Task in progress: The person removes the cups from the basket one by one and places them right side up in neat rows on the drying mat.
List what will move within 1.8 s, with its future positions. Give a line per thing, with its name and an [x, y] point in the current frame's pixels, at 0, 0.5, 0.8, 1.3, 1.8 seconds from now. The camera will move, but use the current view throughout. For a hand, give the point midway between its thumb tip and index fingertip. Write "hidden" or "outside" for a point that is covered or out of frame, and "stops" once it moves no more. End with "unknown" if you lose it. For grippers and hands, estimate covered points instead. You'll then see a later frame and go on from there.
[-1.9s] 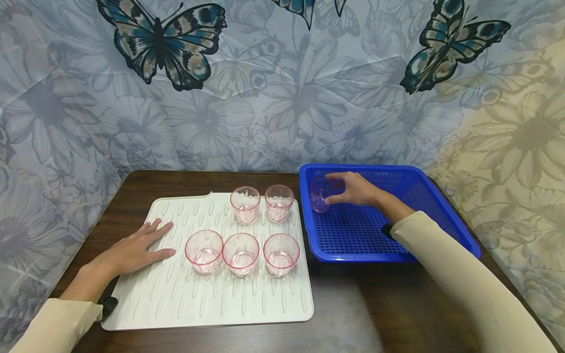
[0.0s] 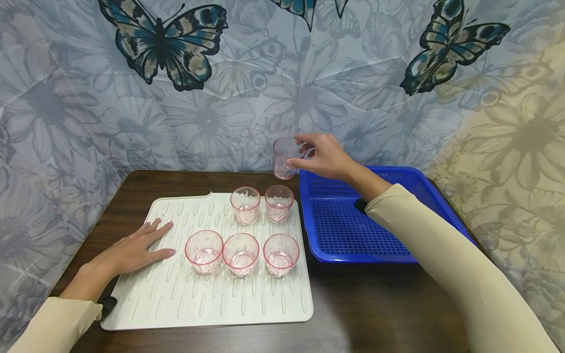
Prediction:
clear pink plastic cup: [286, 158] [249, 165] [233, 170] [215, 185] [211, 195]
right hand: [297, 150] [260, 158] [244, 164] [222, 183] [218, 191]

